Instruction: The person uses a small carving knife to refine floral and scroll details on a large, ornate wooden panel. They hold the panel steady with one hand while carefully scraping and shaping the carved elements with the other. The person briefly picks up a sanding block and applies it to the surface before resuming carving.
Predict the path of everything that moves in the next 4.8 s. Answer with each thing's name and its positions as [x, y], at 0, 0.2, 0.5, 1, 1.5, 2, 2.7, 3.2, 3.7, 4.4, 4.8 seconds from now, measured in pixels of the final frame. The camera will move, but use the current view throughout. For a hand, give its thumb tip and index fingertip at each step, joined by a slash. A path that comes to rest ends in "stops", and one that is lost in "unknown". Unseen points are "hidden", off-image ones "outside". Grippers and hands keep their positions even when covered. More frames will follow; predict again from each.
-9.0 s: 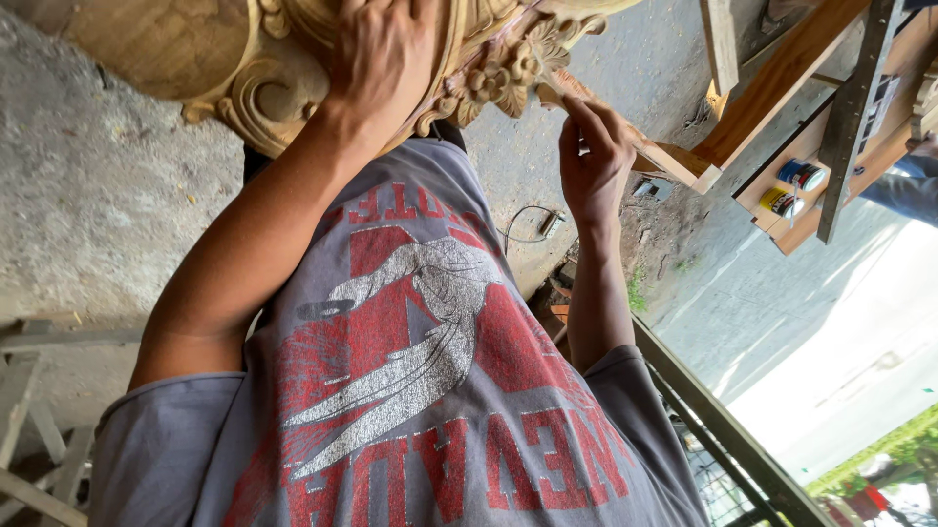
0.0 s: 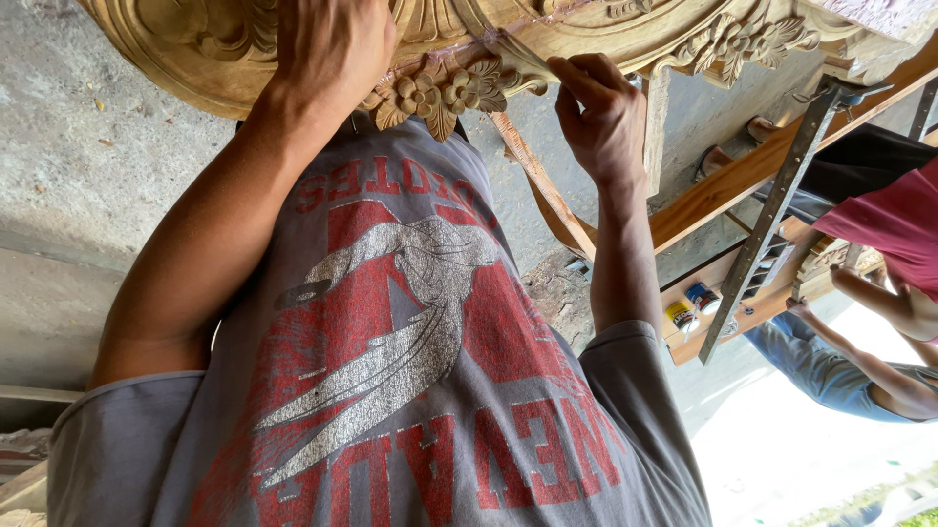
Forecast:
small knife with black handle: [548, 70] [581, 70] [642, 71] [829, 73] [838, 51] [811, 42] [536, 86] [526, 82] [549, 87] stops
right hand: [567, 70]/[552, 56] [594, 72]/[580, 57] [655, 87]/[656, 68] [834, 79]/[843, 69] [851, 62]/[843, 51] [806, 62]/[816, 43] [548, 112]/[546, 86] [530, 109]/[524, 80] [550, 113]/[540, 83] [555, 108]/[546, 81] [564, 101]/[549, 78]

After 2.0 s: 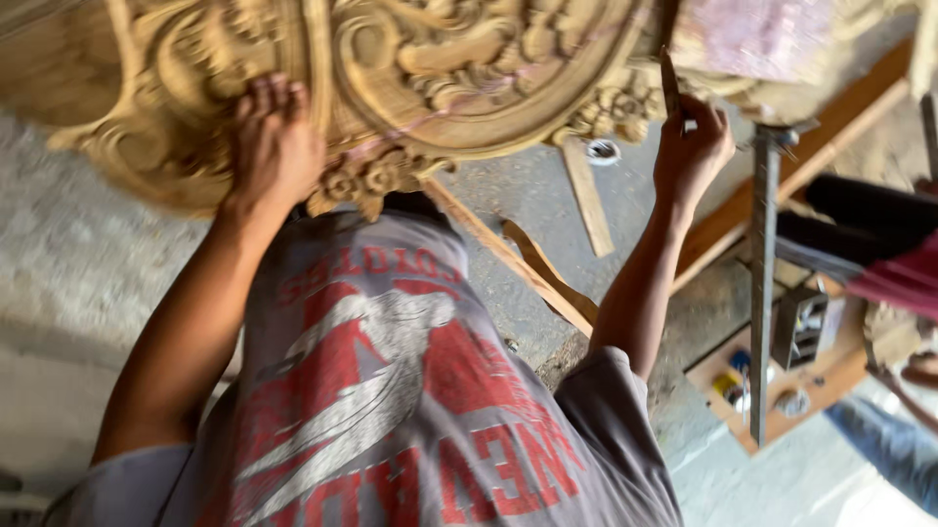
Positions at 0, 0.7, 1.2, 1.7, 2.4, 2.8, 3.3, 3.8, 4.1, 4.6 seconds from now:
small knife with black handle: [673, 97] [418, 165] [411, 162] [427, 163] [429, 161] [436, 160] [440, 155] [530, 186] [641, 194] [780, 86]
left hand: [309, 129]/[292, 90] [307, 126]/[291, 83] [301, 123]/[293, 80] [302, 126]/[288, 77] [302, 130]/[287, 91] [296, 131]/[284, 91] [296, 131]/[281, 83] [289, 110]/[294, 85] [464, 107]/[450, 101] [650, 96]/[678, 57]
right hand: [676, 113]/[676, 97] [435, 184]/[423, 162] [421, 183]/[406, 161] [436, 184]/[416, 161] [442, 180]/[426, 159] [448, 174]/[430, 157] [459, 161]/[440, 151] [538, 206]/[541, 187] [638, 212]/[648, 196] [781, 101]/[788, 92]

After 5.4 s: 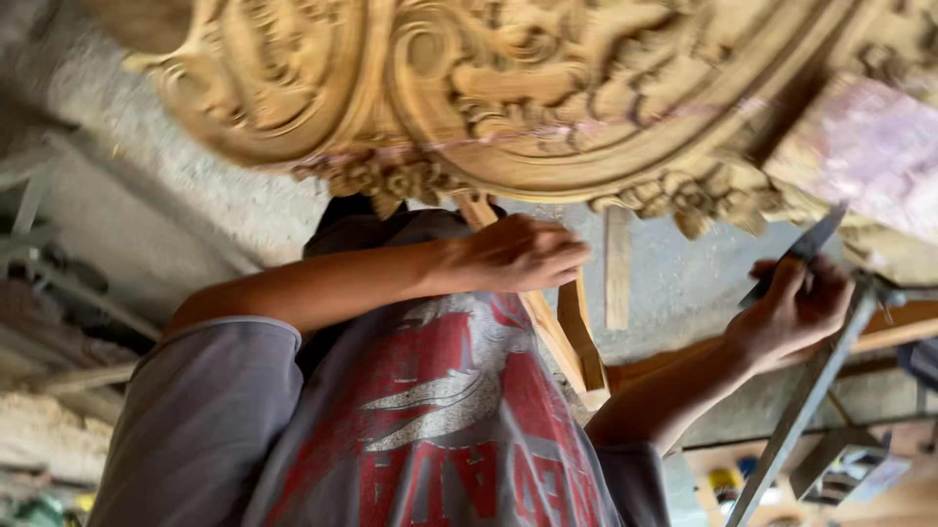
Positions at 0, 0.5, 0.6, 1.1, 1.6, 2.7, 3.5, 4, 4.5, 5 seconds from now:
small knife with black handle: [799, 253] [560, 152] [516, 156] [369, 157] [342, 140] [337, 151] [349, 153] [354, 149] [350, 144] [342, 126]
left hand: [574, 271]/[559, 259] [252, 287]/[242, 274] [256, 308]/[246, 296] [238, 226]/[234, 208] [302, 319]/[296, 313] [309, 321]/[305, 313] [302, 318]/[299, 310] [303, 318]/[301, 309] [296, 310]/[294, 302] [298, 311]/[297, 303]
right hand: [795, 257]/[801, 258] [567, 169]/[574, 159] [524, 172]/[520, 159] [375, 160]/[359, 155] [357, 140]/[342, 141] [348, 157]/[335, 156] [357, 154]/[346, 156] [362, 154]/[350, 154] [355, 146]/[349, 147] [347, 134]/[342, 136]

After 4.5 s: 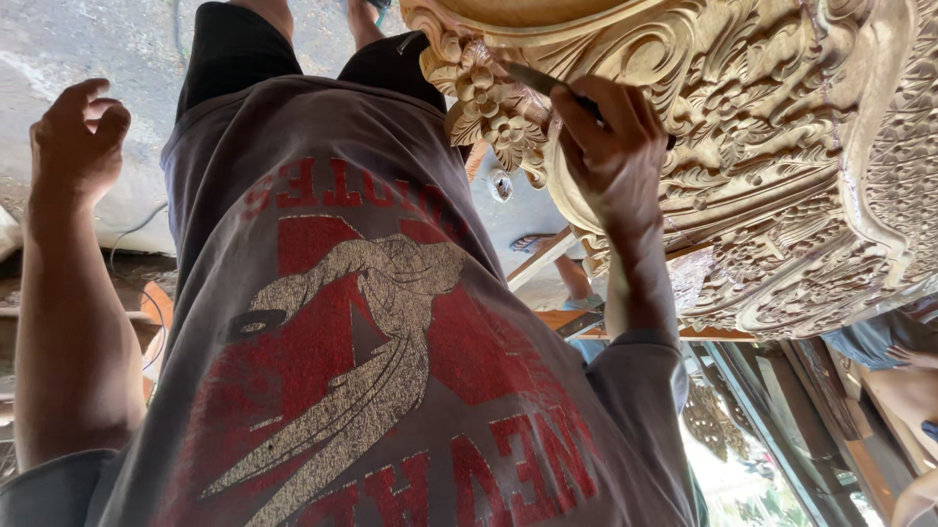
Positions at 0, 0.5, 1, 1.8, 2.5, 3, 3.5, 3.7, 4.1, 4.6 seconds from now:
small knife with black handle: [560, 91] [575, 70] [577, 66] [611, 67] [648, 145] [512, 148] [510, 135] [494, 100] [505, 72] [507, 66]
left hand: [115, 109]/[98, 83] [124, 116]/[110, 91] [126, 123]/[113, 99] [127, 122]/[112, 95] outside outside outside outside outside outside
right hand: [563, 98]/[559, 93] [569, 81]/[564, 78] [573, 79]/[568, 73] [629, 73]/[617, 73] [633, 147]/[661, 140] [507, 149]/[523, 151] [483, 151]/[517, 141] [463, 114]/[503, 110] [459, 61]/[511, 83] [461, 37]/[502, 75]

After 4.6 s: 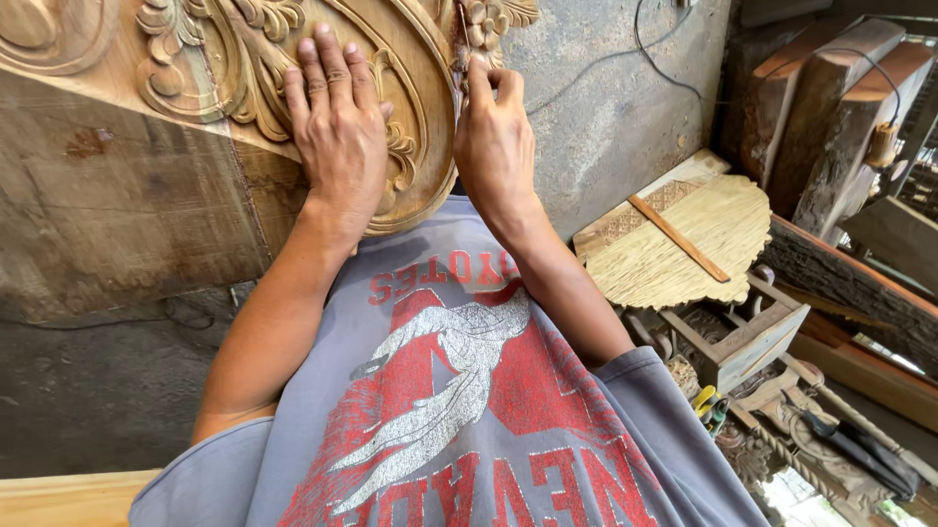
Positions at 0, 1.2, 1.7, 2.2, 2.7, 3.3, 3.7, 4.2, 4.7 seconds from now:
small knife with black handle: [469, 53] [466, 74] [469, 76] [466, 83] [469, 74] [463, 75] [465, 84] [462, 73] [481, 81]
right hand: [475, 107]/[477, 54] [457, 111]/[464, 70] [460, 113]/[466, 75] [458, 122]/[465, 81] [461, 118]/[466, 78] [457, 120]/[464, 80] [457, 117]/[463, 78] [457, 108]/[462, 70] [475, 115]/[479, 87]

